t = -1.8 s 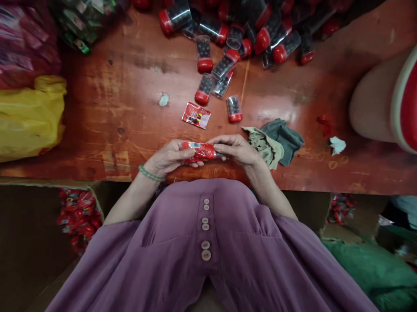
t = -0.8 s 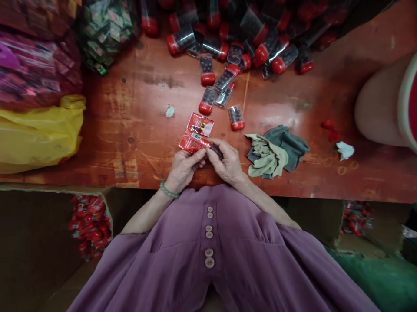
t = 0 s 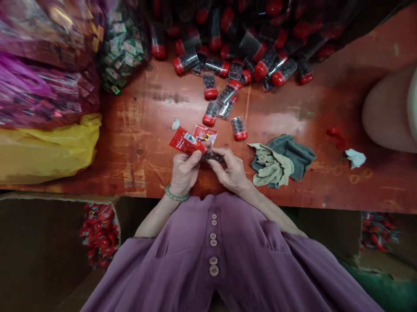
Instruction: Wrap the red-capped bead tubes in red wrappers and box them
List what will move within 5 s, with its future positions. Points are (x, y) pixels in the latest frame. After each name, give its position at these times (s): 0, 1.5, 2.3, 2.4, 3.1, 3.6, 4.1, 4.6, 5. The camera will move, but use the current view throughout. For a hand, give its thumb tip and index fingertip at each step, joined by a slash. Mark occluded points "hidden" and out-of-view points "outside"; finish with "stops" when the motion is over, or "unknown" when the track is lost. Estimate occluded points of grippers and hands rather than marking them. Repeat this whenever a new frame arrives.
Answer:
red-capped bead tube: (211, 155) (211, 150) (208, 155) (207, 153) (202, 155) (204, 158) (132, 205) hidden hidden
red wrapper: (188, 142) (195, 135) (189, 142) (188, 143) (190, 150) (203, 157) (132, 205) hidden hidden
left hand: (203, 151)/(206, 147) (207, 147)/(207, 148) (202, 150)/(206, 145) (200, 146)/(204, 140) (195, 152)/(207, 152) (211, 164)/(215, 171) (162, 193)/(162, 185) unknown
right hand: (209, 161)/(208, 154) (207, 155)/(210, 150) (208, 158)/(204, 152) (207, 159)/(206, 152) (204, 161)/(210, 155) (213, 171)/(215, 160) (203, 178)/(205, 174) (268, 162)/(278, 162) (280, 159)/(277, 167)

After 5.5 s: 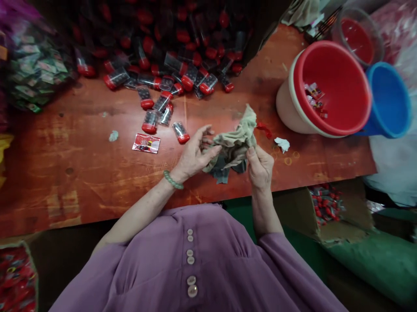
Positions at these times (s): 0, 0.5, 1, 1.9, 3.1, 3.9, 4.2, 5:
red-capped bead tube: (180, 133) (180, 133) (180, 133) (180, 133) (180, 127) (161, 154) (166, 154) (163, 162)
red wrapper: hidden hidden hidden hidden hidden (140, 159) (142, 159) (147, 167)
pale green cloth: (235, 139) (216, 158) (253, 140) (217, 152) (226, 152) stops
left hand: (222, 147)/(221, 132) (217, 141)/(222, 154) (240, 140)/(234, 149) (168, 157)/(175, 149) (150, 153)/(155, 151) (144, 161)/(147, 161) (143, 164)/(144, 164) (148, 167)/(150, 167)
right hand: (248, 149)/(239, 157) (232, 155)/(232, 153) (254, 147)/(249, 145) (218, 155)/(214, 151) (180, 130)/(176, 125) (163, 153)/(156, 152) (168, 154)/(161, 154) (162, 161)/(158, 162)

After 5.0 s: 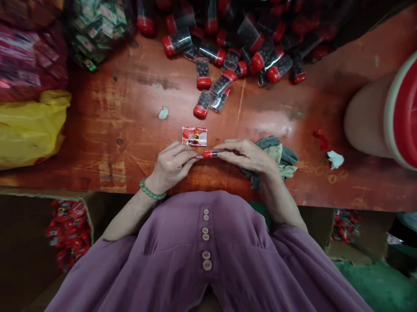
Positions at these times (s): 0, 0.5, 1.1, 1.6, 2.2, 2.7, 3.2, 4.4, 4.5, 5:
red-capped bead tube: (214, 154) (213, 154) (217, 148) (216, 156) (212, 157) (205, 159) (208, 158) (207, 149) (205, 149) (208, 145)
red wrapper: (197, 157) (196, 157) (198, 159) (199, 157) (198, 160) (194, 161) (192, 157) (192, 139) (192, 137) (189, 132)
left hand: (198, 157)/(199, 157) (199, 158)/(198, 158) (197, 157)/(198, 159) (200, 162)/(200, 161) (197, 163)/(198, 161) (200, 165)/(200, 162) (203, 159)/(202, 150) (203, 150)/(200, 149) (203, 149)/(201, 147) (200, 142)/(198, 138)
right hand: (217, 155)/(208, 154) (219, 152)/(210, 155) (221, 147)/(211, 147) (217, 155)/(212, 158) (209, 157)/(215, 160) (201, 155)/(206, 162) (205, 164)/(192, 152) (204, 154)/(200, 141) (204, 152)/(201, 141) (205, 151)/(203, 135)

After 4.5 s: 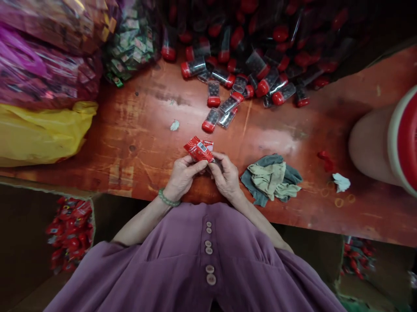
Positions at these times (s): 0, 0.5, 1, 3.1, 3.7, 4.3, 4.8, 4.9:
red-capped bead tube: (211, 120) (211, 120) (211, 120) (211, 120) (211, 120) (208, 121) (237, 144) (237, 151)
left hand: (209, 162)/(206, 160) (207, 155)/(204, 151) (212, 156)/(213, 158) (67, 223)/(26, 212) (202, 155)/(209, 150) (206, 152)/(206, 156) (204, 149)/(203, 151) (203, 151)/(204, 151)

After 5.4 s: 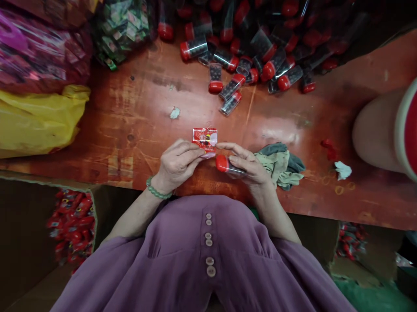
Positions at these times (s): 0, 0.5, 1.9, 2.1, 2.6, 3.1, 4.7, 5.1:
red-capped bead tube: (229, 166) (223, 167) (203, 154) (205, 152) (200, 150) (196, 144) hidden hidden
red wrapper: (205, 153) (203, 164) (180, 136) (180, 136) (177, 133) (178, 124) hidden hidden
left hand: (204, 156)/(207, 153) (203, 167)/(208, 165) (193, 145)/(196, 144) (195, 146)/(195, 145) (192, 142)/(196, 139) (183, 132)/(191, 135) (61, 228)/(52, 208) (201, 153)/(206, 138)
right hand: (228, 158)/(217, 146) (218, 159)/(208, 157) (199, 158)/(198, 143) (203, 156)/(200, 146) (199, 153)/(196, 147) (197, 149)/(195, 139) (206, 150)/(205, 133) (212, 142)/(204, 139)

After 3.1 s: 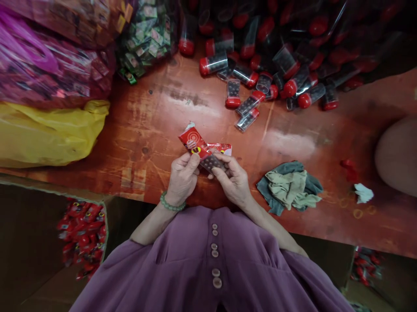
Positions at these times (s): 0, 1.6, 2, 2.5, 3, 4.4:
red-capped bead tube: (250, 103) (250, 103) (250, 103) (250, 103) (253, 119) (250, 165)
left hand: (202, 155)/(208, 155) (75, 244)/(69, 225) (216, 171)/(222, 156) (218, 158)/(218, 161) (220, 156)/(219, 160) (221, 170)/(220, 168)
right hand: (213, 169)/(212, 157) (220, 166)/(219, 150) (226, 158)/(217, 153) (241, 137)/(246, 130) (247, 118)/(253, 111) (255, 171)/(246, 157)

